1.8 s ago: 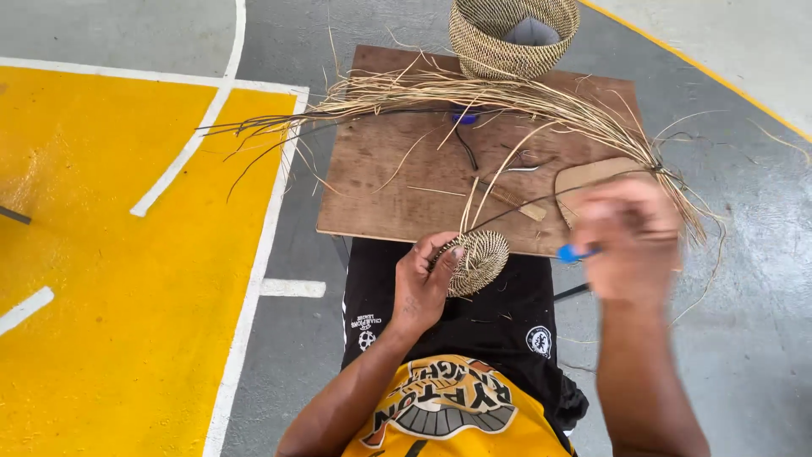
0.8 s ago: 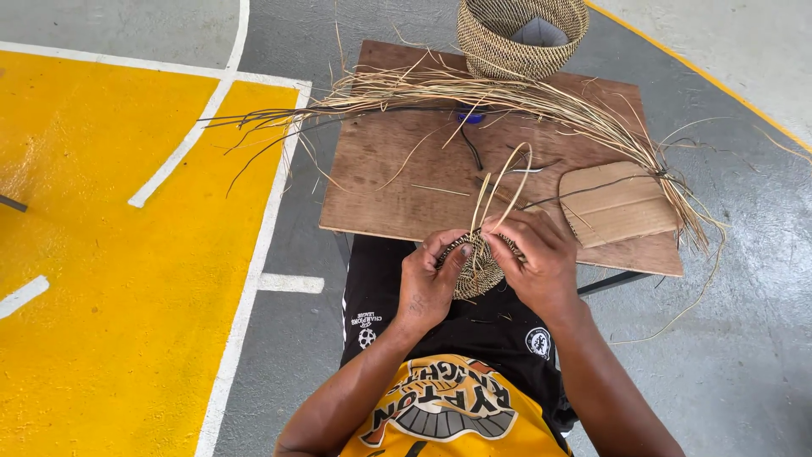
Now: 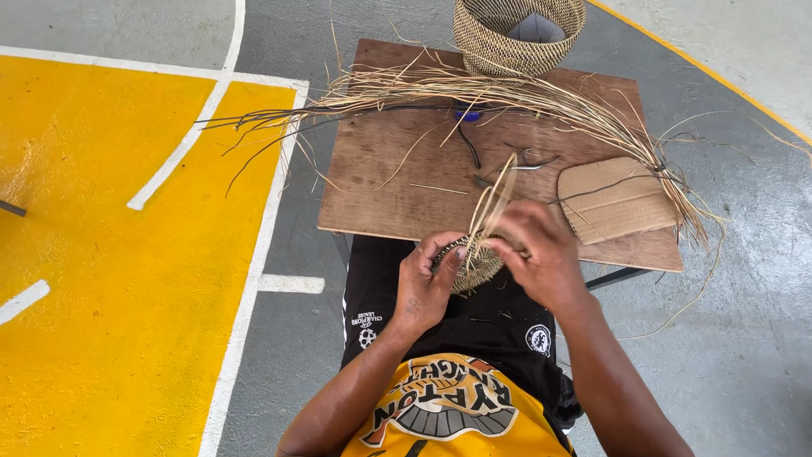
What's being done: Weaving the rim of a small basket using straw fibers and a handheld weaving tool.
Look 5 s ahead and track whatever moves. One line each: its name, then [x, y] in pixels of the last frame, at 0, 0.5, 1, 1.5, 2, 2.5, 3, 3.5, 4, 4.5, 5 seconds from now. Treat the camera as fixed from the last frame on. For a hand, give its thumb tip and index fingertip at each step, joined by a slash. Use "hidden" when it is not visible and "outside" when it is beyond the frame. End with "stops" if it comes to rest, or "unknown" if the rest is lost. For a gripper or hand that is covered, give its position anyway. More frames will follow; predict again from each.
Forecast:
light straw strand: [507, 168] [493, 280] [468, 253] [469, 287] [457, 300] [472, 342] [364, 286] [385, 356] [452, 391] [430, 341] [514, 197]
dark fiber strand: [584, 193] [593, 203] [604, 207] [596, 191] [612, 211] [616, 205] [618, 211] [607, 205] [615, 213] [539, 235] [565, 215]
left hand: [461, 250]/[465, 241] [461, 262]/[463, 245] [458, 260]/[459, 254] [462, 263]/[463, 254] [463, 255]/[464, 249] [468, 259]/[468, 253] [470, 262]/[467, 257] [465, 261]/[464, 252] stops
right hand: [482, 243]/[489, 222] [502, 249]/[501, 231] [488, 248]/[491, 233] [477, 231]/[477, 223] [474, 225]/[470, 199] [480, 205]/[493, 211] [482, 211]/[505, 221] [470, 224]/[513, 241] [490, 257]/[486, 250] [517, 205]/[510, 201] [643, 70]/[639, 96]

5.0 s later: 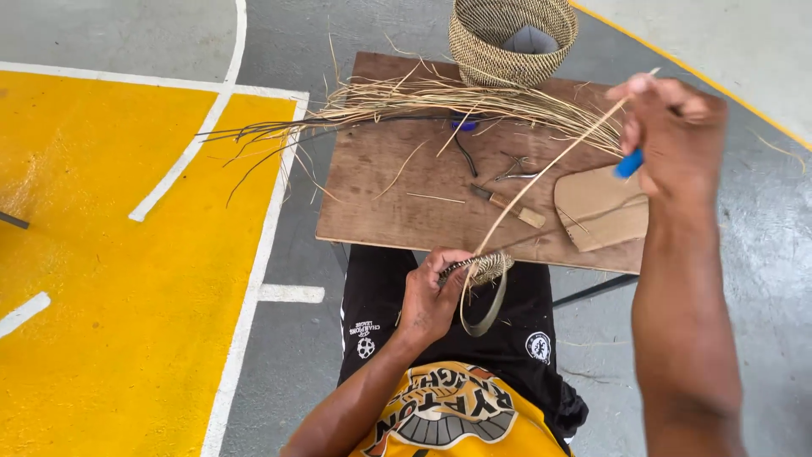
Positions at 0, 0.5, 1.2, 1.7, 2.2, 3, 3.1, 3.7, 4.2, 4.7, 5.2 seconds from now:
small round woven basket piece: [481, 268] [476, 278] [470, 281] [479, 265] [480, 266] [479, 272] [480, 271] [471, 272] [469, 277] [480, 276] [476, 282]
blue-handled weaving tool: [631, 163] [533, 252] hidden hidden hidden hidden hidden hidden hidden hidden [538, 269]
light straw strand: [514, 206] [503, 190] [483, 198] [493, 288] [510, 208] [458, 254] [453, 257] [433, 357] [523, 422] [447, 335] [517, 181]
dark fiber strand: [565, 223] [584, 206] [582, 206] [606, 205] [629, 202] [611, 214] [536, 244] [630, 208] [618, 228] [545, 247] [596, 204]
right hand: [638, 82]/[634, 107] [493, 241]/[494, 224] [475, 255]/[479, 244] [492, 240]/[492, 223] [506, 209]/[502, 205] [498, 190]/[520, 204] [505, 176]/[532, 193] [508, 259]/[501, 252] [487, 267]/[492, 262] [526, 195]/[519, 185] [527, 233]/[531, 222]

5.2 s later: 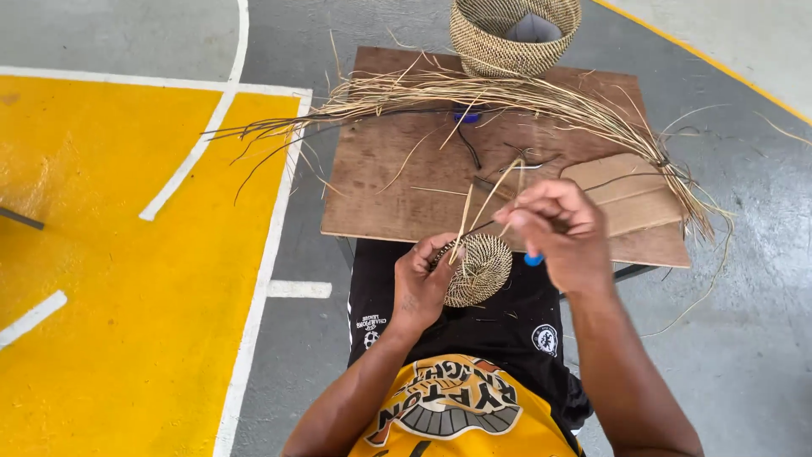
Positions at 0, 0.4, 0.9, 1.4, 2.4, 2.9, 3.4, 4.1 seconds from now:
small round woven basket piece: [475, 269] [472, 272] [468, 267] [461, 264] [457, 261] [462, 256] [469, 260] [469, 259]
blue-handled weaving tool: [535, 255] [520, 239] [518, 245] hidden hidden hidden hidden hidden
light straw strand: [513, 165] [497, 179] [498, 179] [494, 185] [476, 303] [479, 338] [443, 348] [476, 416]
dark fiber strand: [596, 185] [578, 190] [577, 191] [575, 189] [588, 189] [602, 190] [608, 199] [624, 190]
left hand: [461, 252]/[462, 239] [460, 248]/[461, 236] [458, 249]/[461, 237] [453, 249]/[458, 234] [457, 260]/[459, 248] [454, 261]/[458, 247] [456, 268]/[459, 255] [462, 265]/[468, 247]
right hand: [524, 218]/[527, 207] [480, 231]/[481, 217] [479, 234]/[481, 219] [474, 242]/[476, 228] [471, 238]/[485, 232] [479, 215]/[477, 207] [473, 211]/[499, 222] [499, 256]/[502, 246]

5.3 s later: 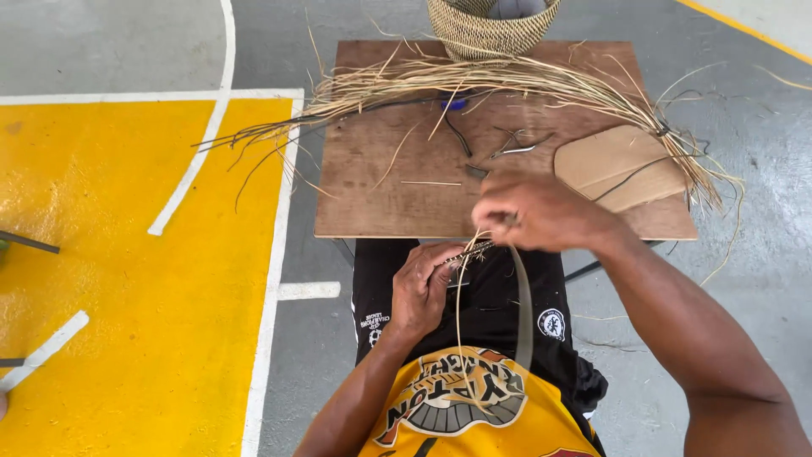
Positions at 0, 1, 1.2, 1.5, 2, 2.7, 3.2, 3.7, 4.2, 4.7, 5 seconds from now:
small round woven basket piece: [464, 255] [468, 258] [452, 264] [453, 262] [465, 255] [453, 264] [458, 270] [459, 271] [445, 259] [447, 254] [449, 254]
blue-handled weaving tool: hidden [512, 261] [508, 263] [501, 267] [530, 270] [546, 257] [548, 246] [528, 231] [527, 246] [502, 284] [510, 272]
light straw strand: [492, 413] [367, 318] [383, 350] [418, 371] [488, 361] [474, 357] [454, 350] [452, 357] [458, 340] [462, 356] [450, 345]
dark fiber strand: [615, 185] [549, 143] [483, 159] [512, 171] [581, 141] [546, 155] [559, 145] [562, 134] [554, 146] [536, 172] [550, 170]
left hand: [456, 262]/[460, 248] [454, 273]/[444, 265] [451, 277]/[441, 269] [450, 276]/[444, 264] [458, 283]/[456, 272] [448, 287]/[445, 281] [445, 295]/[442, 288] [442, 296]/[442, 290] [439, 286]/[434, 277] [445, 281]/[439, 271] [440, 277]/[432, 266]
right hand: [491, 225]/[487, 218] [484, 213]/[474, 220] [445, 241]/[437, 222] [464, 240]/[454, 221] [510, 228]/[500, 218] [515, 211]/[508, 200] [537, 198]/[523, 184] [535, 184]/[521, 163] [510, 198]/[495, 187] [487, 232]/[471, 237] [500, 219]/[484, 221]

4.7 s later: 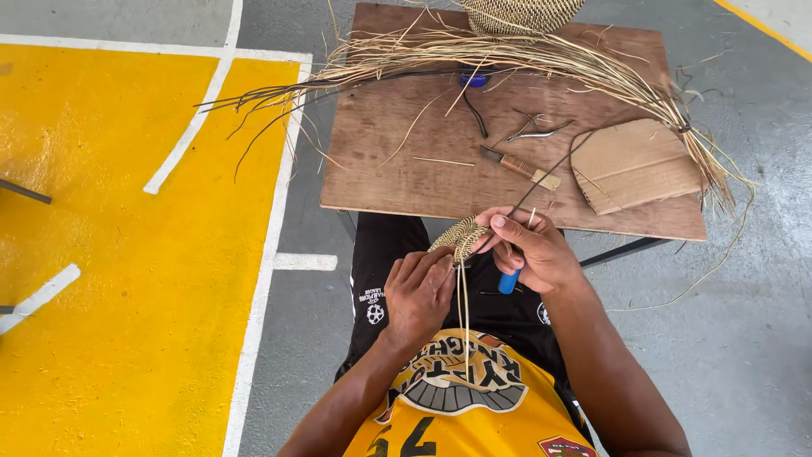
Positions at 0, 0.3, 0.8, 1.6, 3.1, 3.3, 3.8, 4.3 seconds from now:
small round woven basket piece: [458, 240] [460, 240] [449, 246] [465, 254] [460, 237] [443, 244] [442, 249] [460, 252]
light straw strand: [466, 343] [455, 331] [492, 373] [380, 196] [467, 210] [472, 329] [450, 294] [494, 200]
dark fiber strand: [558, 163] [573, 161] [572, 167] [550, 154] [509, 196] [578, 152] [587, 162] [539, 203]
left hand: [454, 267]/[449, 256] [449, 262]/[443, 250] [454, 269]/[454, 255] [445, 239]/[446, 237] [452, 240]/[450, 227] [451, 239]/[447, 227] [451, 244]/[450, 232] [461, 253]/[462, 244]
right hand: [501, 221]/[484, 224] [516, 208]/[499, 209] [500, 232]/[482, 240] [518, 195]/[513, 187] [521, 130]/[518, 139] [457, 233]/[460, 207] [446, 229]/[481, 227] [545, 104]/[551, 130]

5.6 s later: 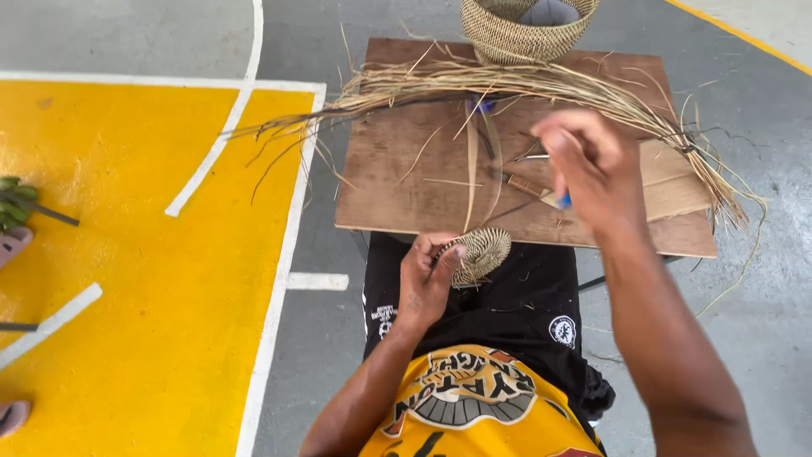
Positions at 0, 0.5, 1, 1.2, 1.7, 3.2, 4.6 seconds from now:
small round woven basket piece: [475, 256] [470, 259] [476, 254] [474, 253] [473, 240] [480, 252] [480, 257]
blue-handled weaving tool: [565, 199] [493, 292] [495, 297] [495, 297] [503, 299] stops
light straw strand: [473, 159] [420, 175] [429, 153] [431, 151] [568, 296] [445, 162] [434, 164]
dark fiber strand: [520, 207] [570, 182] [560, 183] [563, 181] [550, 167] [561, 171] [563, 168]
left hand: [460, 249]/[456, 244] [452, 243]/[455, 238] [467, 247]/[467, 241] [467, 250]/[468, 240] [476, 259]/[472, 245] [477, 254]/[478, 234] [474, 257]/[476, 237]
right hand: [531, 142]/[530, 142] [487, 312]/[483, 269] [492, 278]/[480, 249] [497, 274]/[481, 248] [508, 273]/[489, 261] [498, 271]/[484, 248] [499, 270]/[485, 247]

